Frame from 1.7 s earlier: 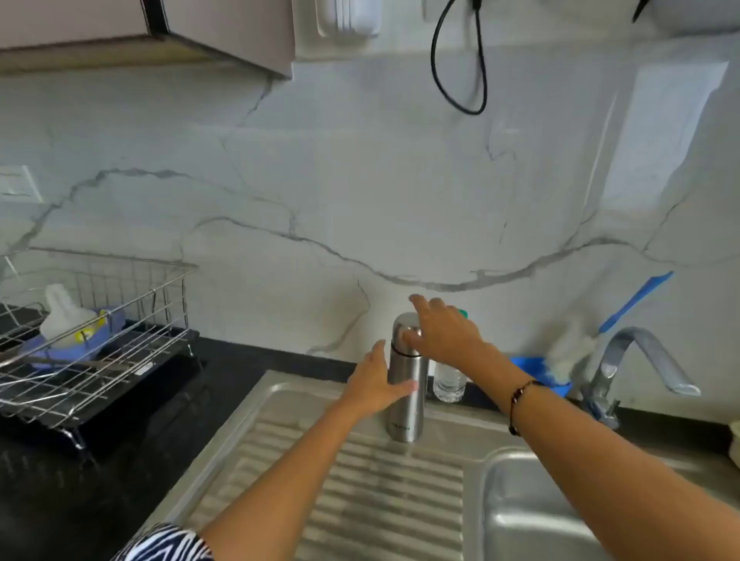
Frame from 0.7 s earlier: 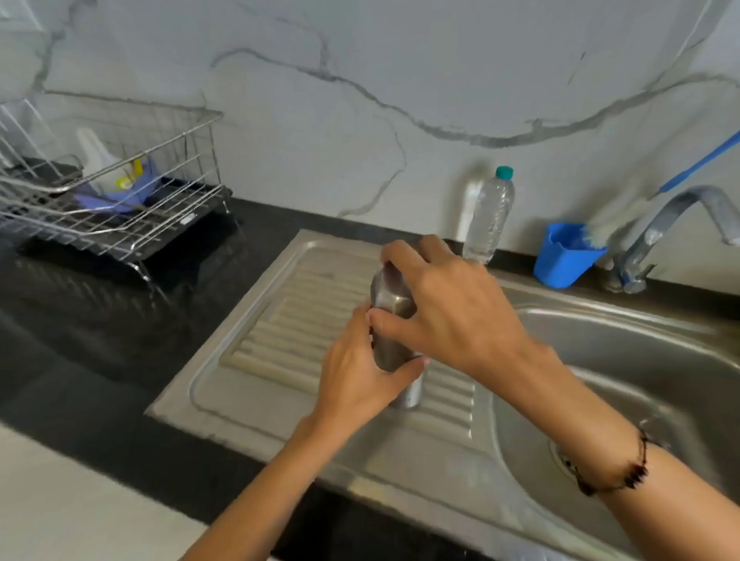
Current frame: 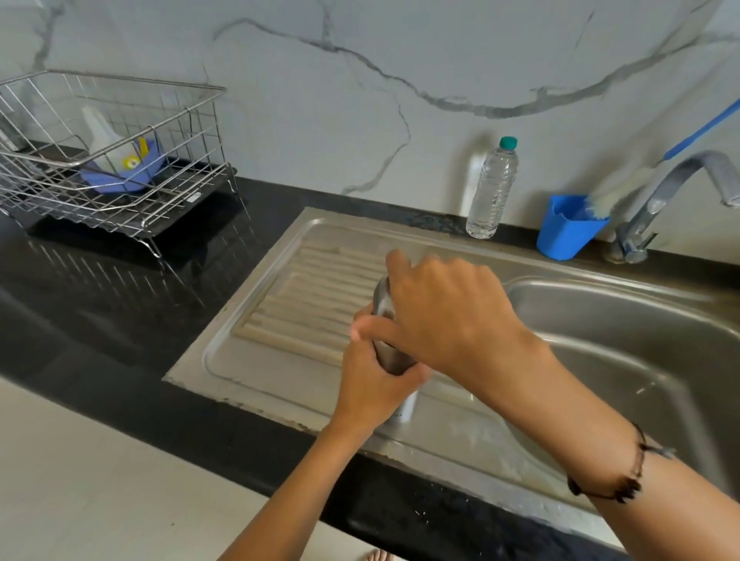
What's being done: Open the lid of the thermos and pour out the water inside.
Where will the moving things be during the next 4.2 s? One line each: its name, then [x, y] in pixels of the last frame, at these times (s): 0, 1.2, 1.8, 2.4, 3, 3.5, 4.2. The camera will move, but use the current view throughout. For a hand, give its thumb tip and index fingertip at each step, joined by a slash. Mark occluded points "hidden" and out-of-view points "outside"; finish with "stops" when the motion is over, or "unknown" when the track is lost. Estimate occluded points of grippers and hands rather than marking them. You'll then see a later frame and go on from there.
steel thermos body: [400, 399] [401, 376] [399, 377] [399, 378] [399, 387] [400, 379] [400, 366]
steel thermos cup lid: [387, 315] [399, 312] [403, 318] [400, 314] [402, 325] [400, 308] [453, 289]
left hand: [434, 366]/[405, 341] [433, 368]/[408, 307] [429, 370]/[404, 304] [428, 369]/[406, 308] [431, 369]/[410, 299] [430, 371]/[407, 308] [428, 374]/[406, 308]
right hand: [344, 316]/[399, 277] [346, 289]/[412, 286] [423, 317]/[372, 299] [393, 325]/[371, 304] [393, 352]/[342, 304] [375, 332]/[374, 286] [454, 288]/[434, 273]

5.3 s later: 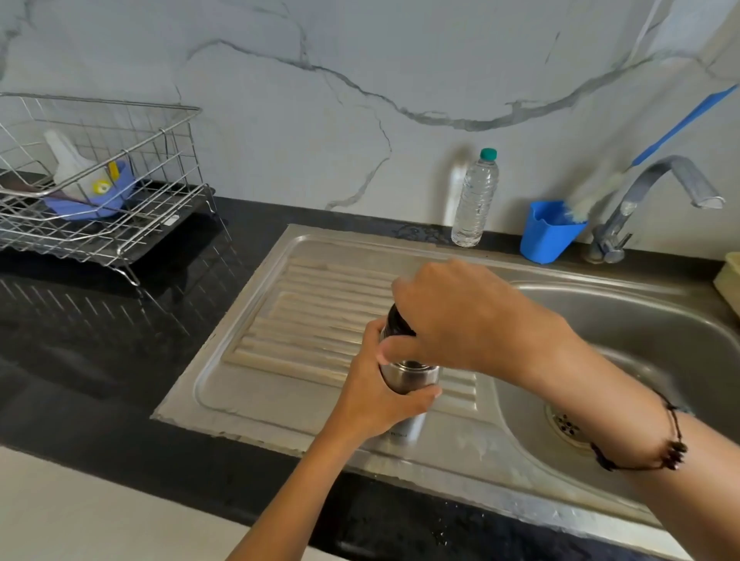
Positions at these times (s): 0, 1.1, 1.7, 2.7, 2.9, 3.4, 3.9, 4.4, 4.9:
black thermos stopper: [400, 325] [411, 324] [410, 324] [415, 322] [415, 333] [416, 331] [429, 300] [450, 331] [445, 338]
right hand: [371, 334]/[418, 326] [392, 356]/[377, 300] [391, 348]/[396, 306] [396, 340]/[383, 311] [423, 345]/[370, 333] [408, 354]/[373, 327] [433, 315]/[391, 303] [450, 345]/[436, 317] [436, 352]/[430, 323]

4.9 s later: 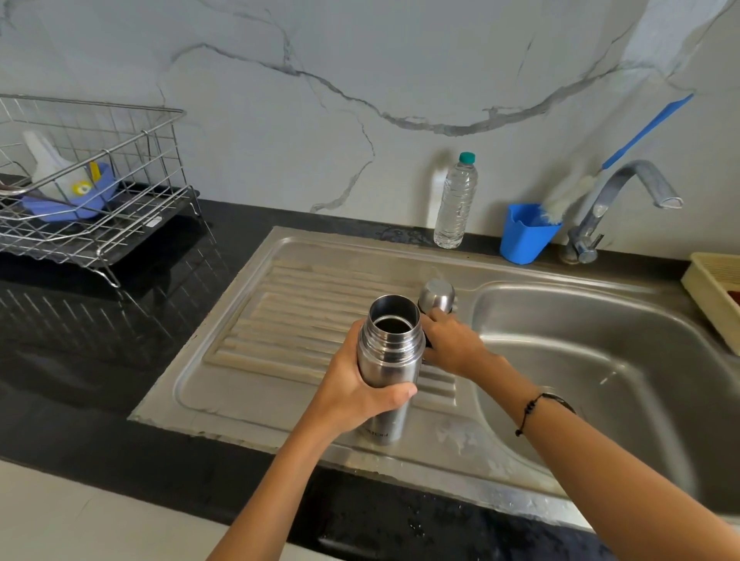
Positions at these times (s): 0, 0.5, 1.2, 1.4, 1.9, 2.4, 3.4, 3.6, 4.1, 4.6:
steel thermos body: [387, 376] [416, 365] [623, 358] [625, 361] [603, 365] [593, 377] [574, 366] [573, 363] [552, 346] [569, 315]
left hand: [415, 391]/[395, 329] [454, 377]/[422, 322] [667, 376]/[641, 320] [663, 379]/[646, 330] [621, 392]/[611, 353] [605, 404]/[600, 366] [594, 398]/[588, 358] [593, 395]/[587, 353] [594, 387]/[594, 347] [595, 366]/[615, 334]
right hand: [417, 350]/[412, 322] [519, 377]/[512, 352] [662, 464]/[671, 490] [663, 460]/[665, 485] [659, 456]/[667, 482] stops

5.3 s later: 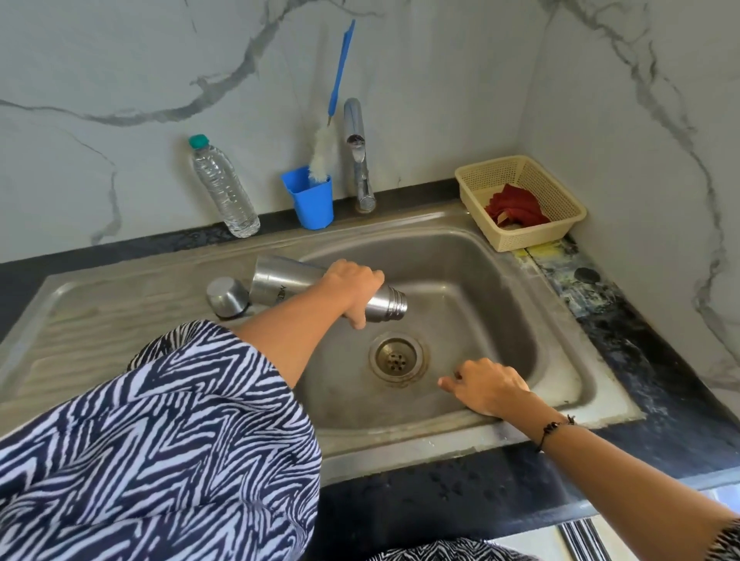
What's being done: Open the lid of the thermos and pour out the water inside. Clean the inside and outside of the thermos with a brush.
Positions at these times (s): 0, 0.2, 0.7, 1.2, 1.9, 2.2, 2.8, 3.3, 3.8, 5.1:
steel thermos body: [321, 289] [319, 307] [324, 312] [309, 244] [265, 232] [265, 231] [270, 239] [164, 251] [149, 274] [194, 235]
blue and white bottle brush: [330, 119] [330, 119] [330, 119] [330, 119] [325, 115] [317, 108] [307, 78] [352, 184] [353, 285] [335, 284]
left hand: [359, 322]/[371, 284] [360, 334]/[359, 297] [333, 324]/[317, 300] [285, 201]/[282, 215] [208, 198]/[233, 221] [210, 199]/[236, 219] [217, 210]/[239, 228] [93, 234]/[135, 255] [73, 256]/[114, 283] [143, 196]/[153, 223]
right hand: [440, 376]/[461, 377] [430, 354]/[429, 301] [397, 308]/[385, 273] [350, 302]/[372, 262] [312, 106]/[314, 109] [320, 82]/[324, 96] [313, 48]/[323, 62] [397, 195]/[386, 189] [387, 304]/[385, 316] [357, 292]/[353, 301]

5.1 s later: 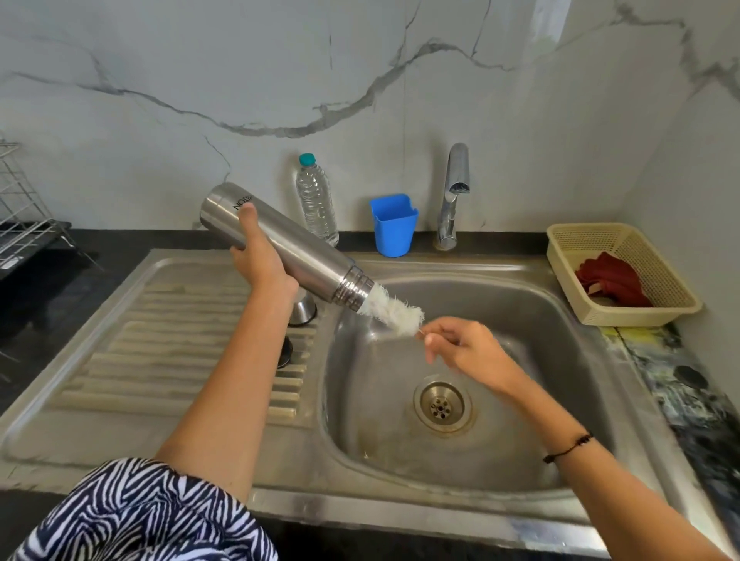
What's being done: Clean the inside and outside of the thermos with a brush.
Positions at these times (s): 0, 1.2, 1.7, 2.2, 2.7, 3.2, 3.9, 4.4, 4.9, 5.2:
steel thermos body: [287, 246] [326, 251] [323, 263] [325, 258] [333, 251] [338, 252] [343, 271] [339, 269] [330, 273] [323, 275]
blue and white bottle brush: [405, 320] [392, 326] [393, 342] [388, 337] [394, 329] [400, 327] [402, 332] [401, 333] [387, 337] [383, 335]
left hand: [256, 206]/[255, 228] [332, 237]/[334, 253] [324, 245]/[337, 258] [324, 244]/[344, 254] [333, 233]/[347, 248] [342, 232]/[347, 249] [343, 247]/[343, 263] [341, 248]/[342, 264] [326, 251]/[332, 266] [317, 255]/[322, 274]
right hand: [426, 336]/[421, 344] [410, 335]/[413, 361] [417, 364]/[428, 384] [413, 361]/[423, 383] [417, 356]/[427, 379] [418, 345]/[434, 375] [430, 354]/[442, 374] [424, 353]/[434, 378] [407, 357]/[419, 382] [420, 399]/[426, 382]

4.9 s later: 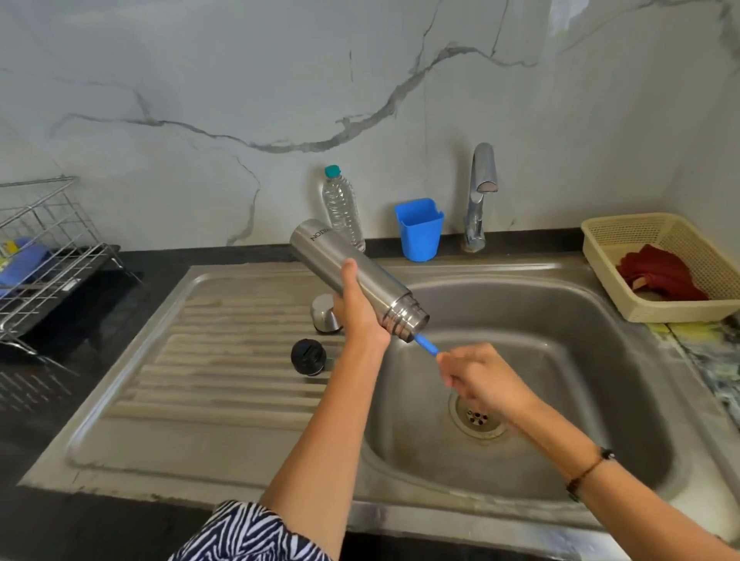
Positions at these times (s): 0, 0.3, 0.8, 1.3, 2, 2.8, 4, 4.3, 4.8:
steel thermos body: [360, 280] [353, 282] [353, 278] [337, 267] [337, 260] [339, 285] [339, 288] [343, 287] [343, 295]
blue and white bottle brush: [421, 340] [416, 338] [417, 337] [419, 335] [411, 330] [430, 356] [423, 343] [420, 344] [427, 357]
left hand: [355, 258]/[361, 273] [347, 262]/[352, 281] [343, 258]/[354, 276] [352, 261]/[368, 271] [357, 252]/[363, 268] [355, 277]/[356, 285] [354, 280]/[357, 289] [363, 280]/[359, 294] [349, 286]/[368, 287]
right hand: [442, 360]/[456, 385] [457, 403]/[463, 386] [437, 351]/[447, 377] [453, 380]/[468, 375] [431, 344]/[443, 351] [459, 382]/[481, 400] [460, 385]/[473, 388] [445, 366]/[457, 373] [451, 378]/[462, 396]

